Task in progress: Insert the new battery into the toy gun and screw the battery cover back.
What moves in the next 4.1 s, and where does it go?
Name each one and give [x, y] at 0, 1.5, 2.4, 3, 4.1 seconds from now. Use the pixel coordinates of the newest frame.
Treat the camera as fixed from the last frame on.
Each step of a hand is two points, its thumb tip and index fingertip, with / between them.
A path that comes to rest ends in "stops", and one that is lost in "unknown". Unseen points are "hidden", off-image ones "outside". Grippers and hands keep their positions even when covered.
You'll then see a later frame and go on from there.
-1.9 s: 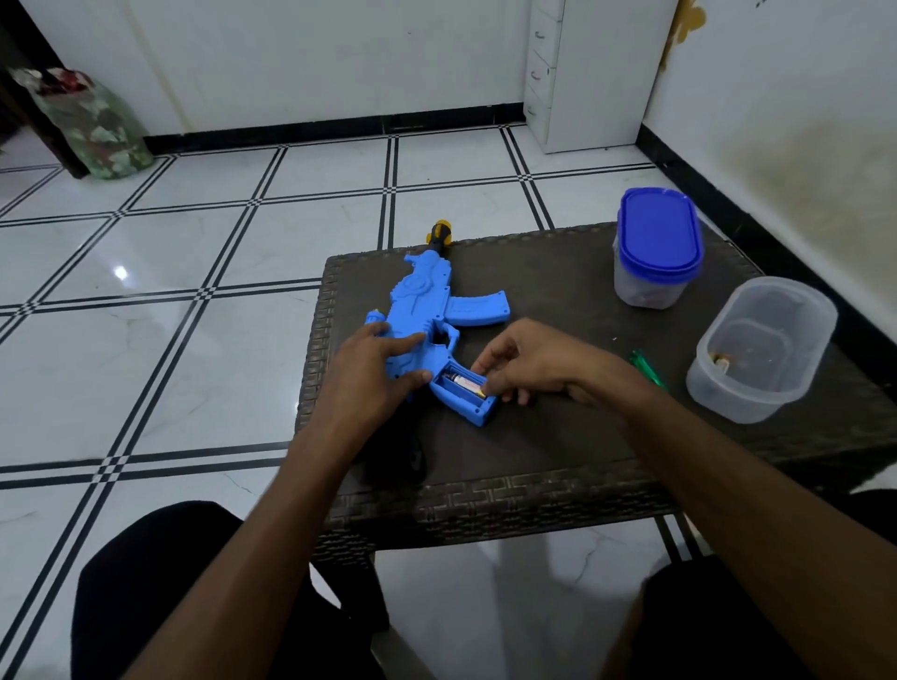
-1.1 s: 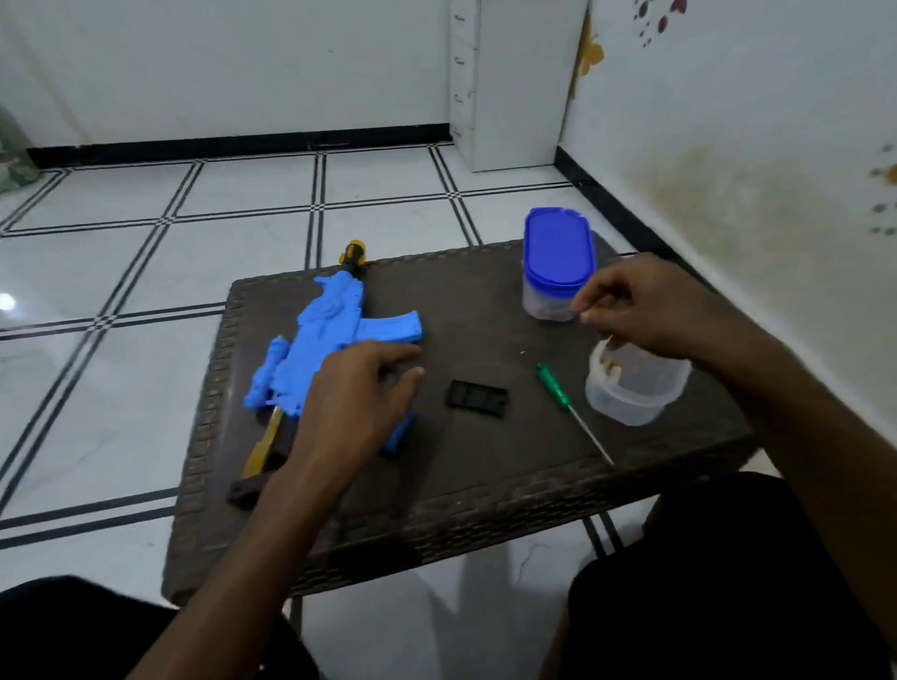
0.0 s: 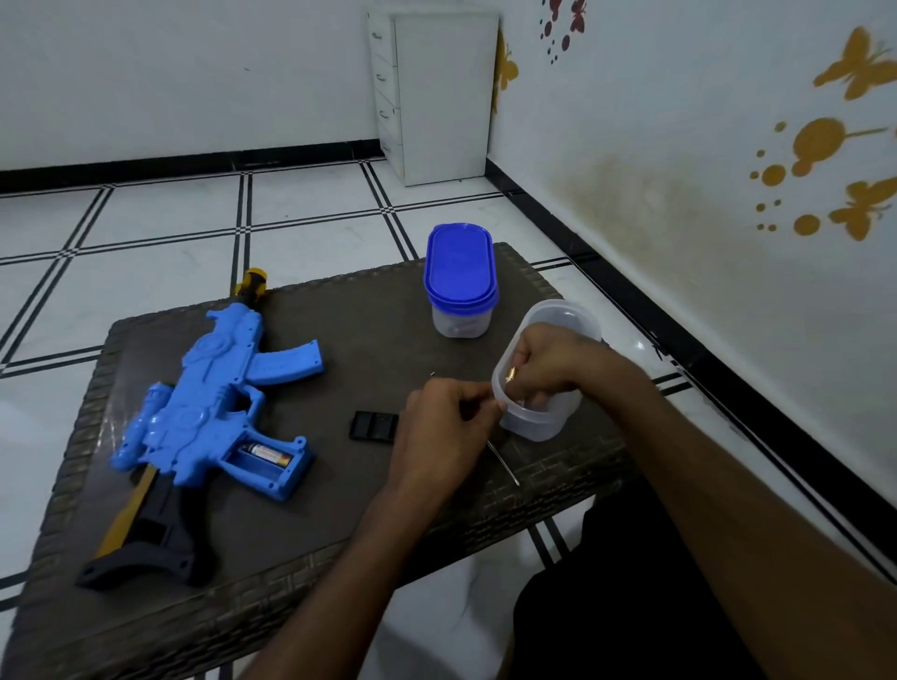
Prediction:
blue toy gun: [200, 409] [171, 396] [166, 391] [180, 403] [180, 403]
AA battery: [510, 374] [262, 465] hidden hidden hidden
left hand: [503, 399]/[515, 390] [210, 463]/[207, 408] [194, 463]/[207, 407] [419, 408]/[422, 372] [279, 390]/[290, 363]
right hand: [507, 397]/[513, 377] [288, 452]/[253, 457] [235, 453]/[230, 412] [532, 358]/[521, 357] [378, 378]/[371, 357]

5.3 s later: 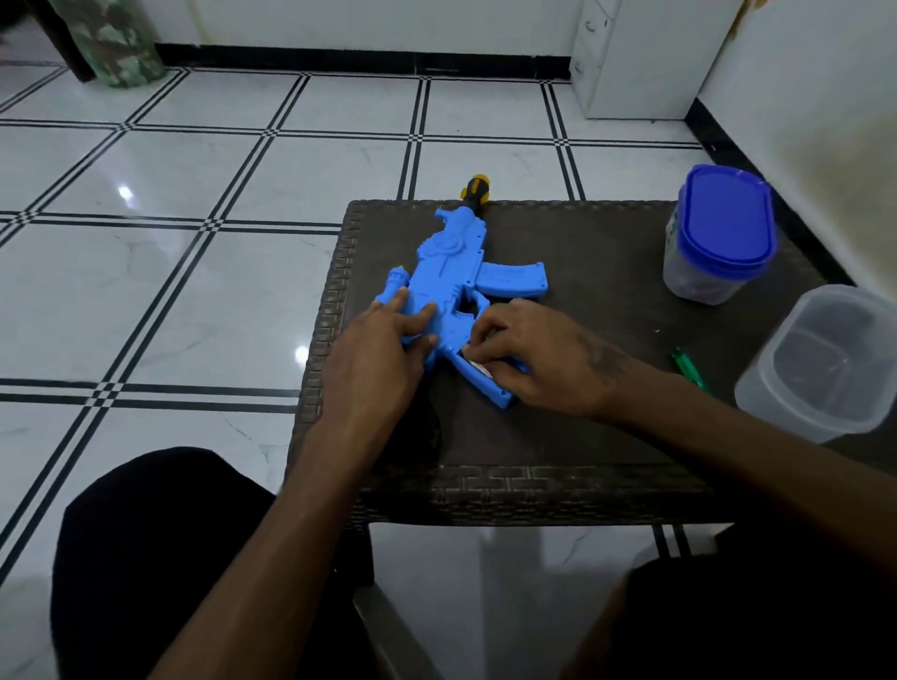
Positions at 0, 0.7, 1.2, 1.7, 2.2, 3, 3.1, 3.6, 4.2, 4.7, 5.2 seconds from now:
blue toy gun: [440, 280] [446, 283] [464, 287] [464, 284] [461, 283] stops
AA battery: [479, 367] [501, 373] [501, 373] [501, 373] [501, 373] [501, 373] [501, 373] [501, 373] hidden hidden hidden
black battery cover: hidden [600, 368] [610, 356] [548, 381] [551, 392] [552, 391] [550, 391] [535, 384] [514, 371] stops
left hand: [431, 330]/[433, 296] [445, 349]/[441, 303] [465, 346]/[463, 312] [481, 365]/[483, 322] [485, 367]/[482, 318] [484, 367]/[483, 317] [484, 366]/[482, 318] [488, 366]/[488, 308] stops
right hand: [483, 363]/[468, 367] [607, 369]/[593, 349] [626, 364]/[616, 340] [569, 380]/[553, 364] [560, 430]/[553, 370] [561, 423]/[552, 376] [557, 419]/[548, 374] [544, 416]/[535, 367] [525, 396]/[513, 347] [545, 403]/[516, 358] [540, 389]/[500, 350]

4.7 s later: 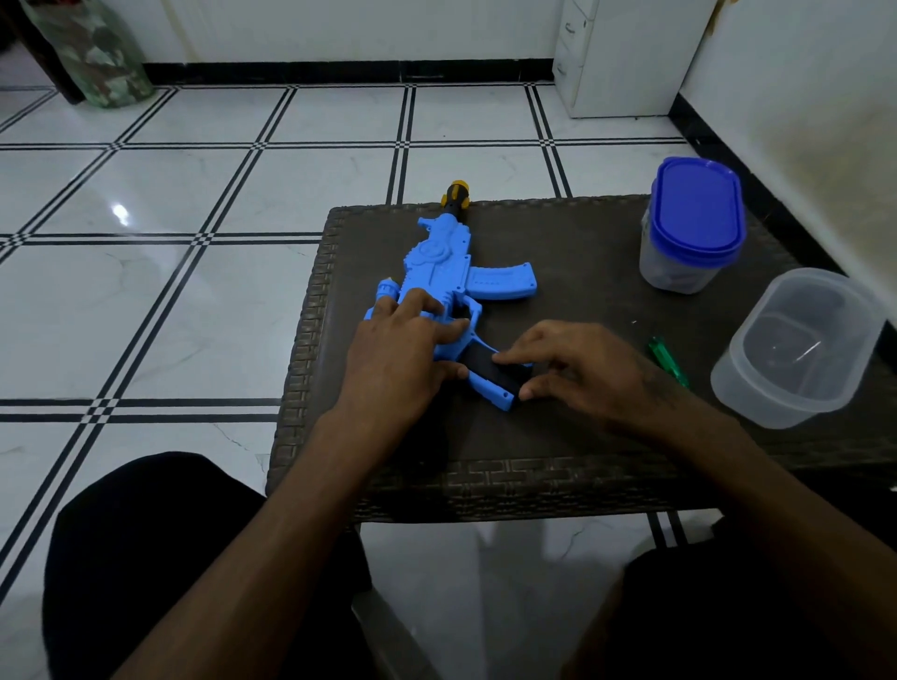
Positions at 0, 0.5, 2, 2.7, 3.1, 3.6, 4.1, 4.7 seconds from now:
tiny screw: [632, 321] [632, 321] hidden [617, 302] [537, 358] [528, 368] stops
left hand: [464, 361]/[467, 304] [463, 361]/[467, 305] [472, 357]/[472, 307] [475, 359]/[473, 308] [475, 359]/[474, 305] [474, 357]/[473, 303] [474, 358]/[473, 306] [509, 354]/[472, 316]
right hand: [522, 397]/[493, 354] [517, 383]/[477, 347] [636, 309]/[637, 309] [629, 318]/[627, 317] [541, 358]/[538, 356] [533, 370]/[528, 365] [535, 374]/[527, 363] [616, 377]/[614, 341]

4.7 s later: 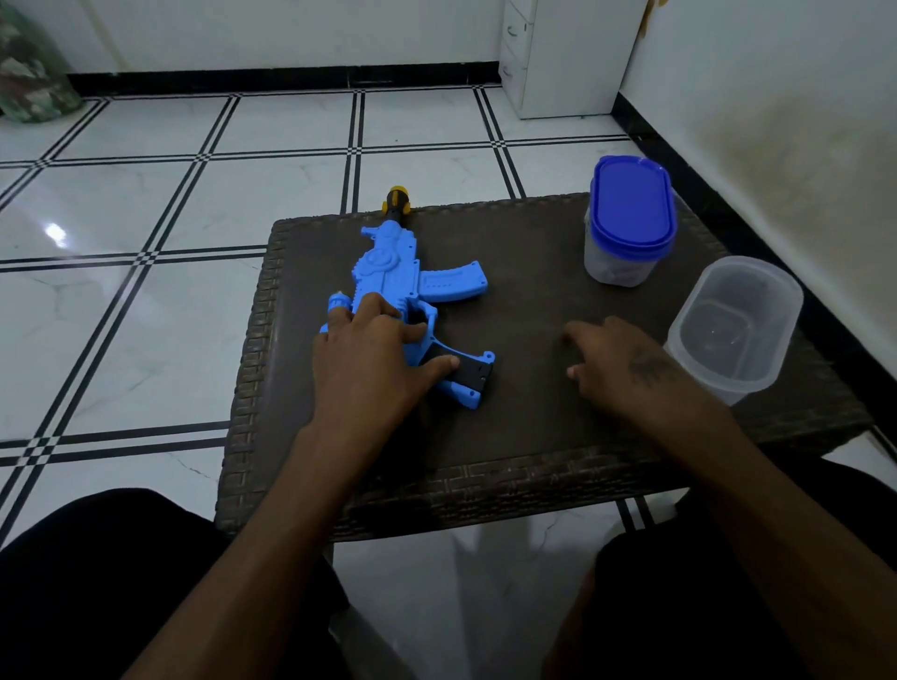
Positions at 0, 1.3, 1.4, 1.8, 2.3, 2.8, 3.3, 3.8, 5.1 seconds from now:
green-handled screwdriver: hidden [523, 296] [522, 298] [504, 303] [520, 303] [513, 310] [510, 311] stops
right hand: [568, 373]/[564, 337] [518, 278]/[520, 232] [516, 280]/[515, 236] [473, 296]/[464, 257] [496, 289]/[478, 256] [485, 293]/[469, 261] [483, 298]/[465, 263] stops

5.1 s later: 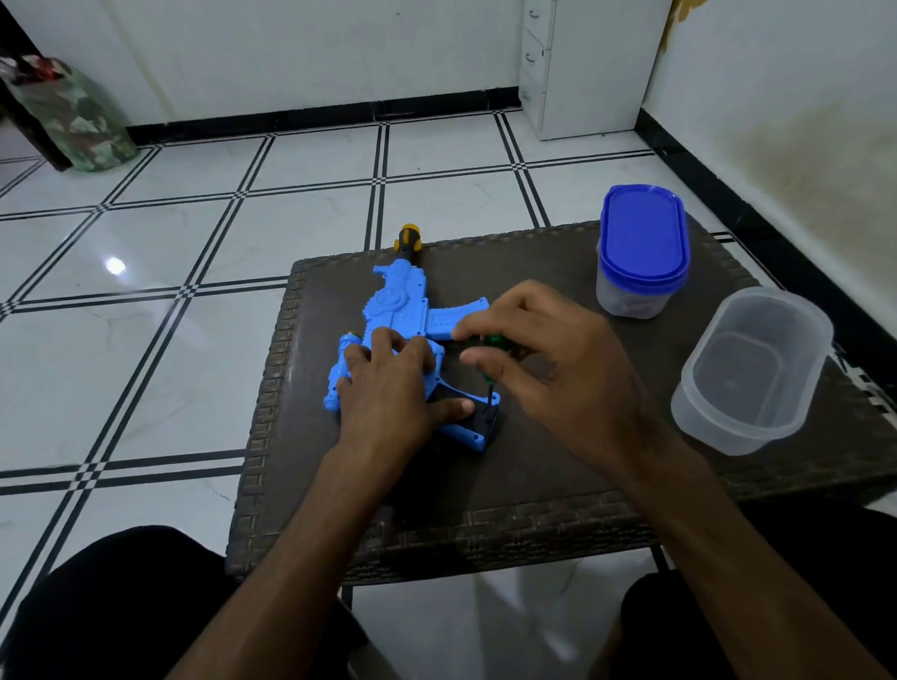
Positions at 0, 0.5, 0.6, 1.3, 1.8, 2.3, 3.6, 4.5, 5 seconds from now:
blue toy gun: [394, 321] [394, 321] [394, 322] [394, 322] [393, 321] [388, 327] [407, 361] stops
green-handled screwdriver: [491, 377] [488, 376] [485, 374] [486, 375] [510, 358] [578, 357] [640, 356] stops
clear plastic box: [753, 372] [753, 372] [753, 372] [753, 372] [753, 372] [753, 372] [753, 372] [779, 373] [788, 400]
blue oval lid: [643, 234] [643, 234] [643, 234] [643, 234] [643, 234] [643, 234] [643, 234] [661, 214] [773, 331]
left hand: [470, 402]/[430, 365] [470, 402]/[430, 367] [470, 402]/[430, 370] [468, 403]/[430, 369] [471, 405]/[431, 369] [451, 437]/[435, 361] [620, 395]/[635, 379] [659, 258]/[651, 238] [809, 384]/[752, 347]
right hand: [472, 344]/[459, 318] [470, 348]/[457, 313] [483, 347]/[454, 305] [481, 344]/[458, 317] [512, 327]/[516, 307] [581, 363]/[597, 364] [766, 328]/[764, 313] [791, 306]/[821, 269] [822, 310]/[846, 273]

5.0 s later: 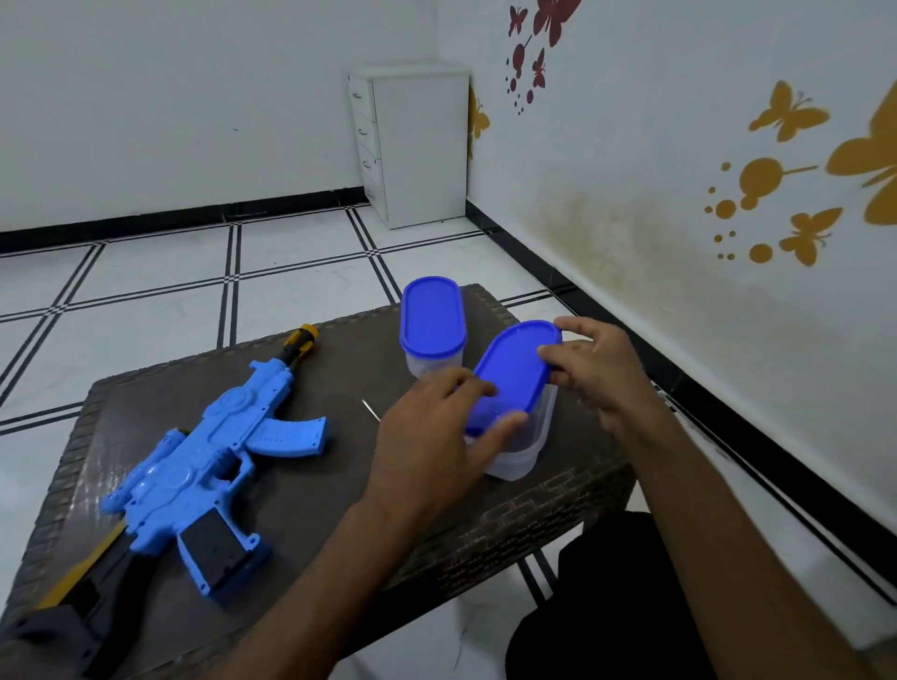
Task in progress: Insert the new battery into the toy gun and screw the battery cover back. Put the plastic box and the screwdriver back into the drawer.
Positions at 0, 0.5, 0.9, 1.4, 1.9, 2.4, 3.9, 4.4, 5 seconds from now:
green-handled screwdriver: [373, 412] [373, 412] [373, 412] [373, 412] [373, 412] [359, 418] [103, 367] [190, 251] outside
clear plastic box: [516, 428] [509, 434] [508, 436] [506, 435] [509, 440] [508, 438] [255, 398] [283, 310] [21, 84]
blue oval lid: [513, 374] [515, 396] [510, 398] [510, 403] [510, 400] [512, 397] [263, 358] [285, 295] [12, 51]
plastic container with blue lid: [433, 329] [433, 329] [433, 329] [433, 329] [433, 329] [433, 329] [428, 322] [453, 345] [370, 244]
left hand: [518, 413]/[492, 390] [475, 415]/[474, 405] [483, 423]/[476, 419] [477, 429]/[470, 420] [479, 424]/[470, 421] [442, 416]/[422, 436] [240, 355]/[241, 382] [271, 297]/[275, 310] outside/[15, 96]
right hand: [543, 352]/[557, 322] [551, 376]/[558, 340] [536, 367]/[524, 327] [515, 360]/[517, 330] [515, 363]/[519, 325] [520, 360]/[555, 322] [393, 316]/[415, 313] [425, 298]/[456, 324] [344, 99]/[378, 130]

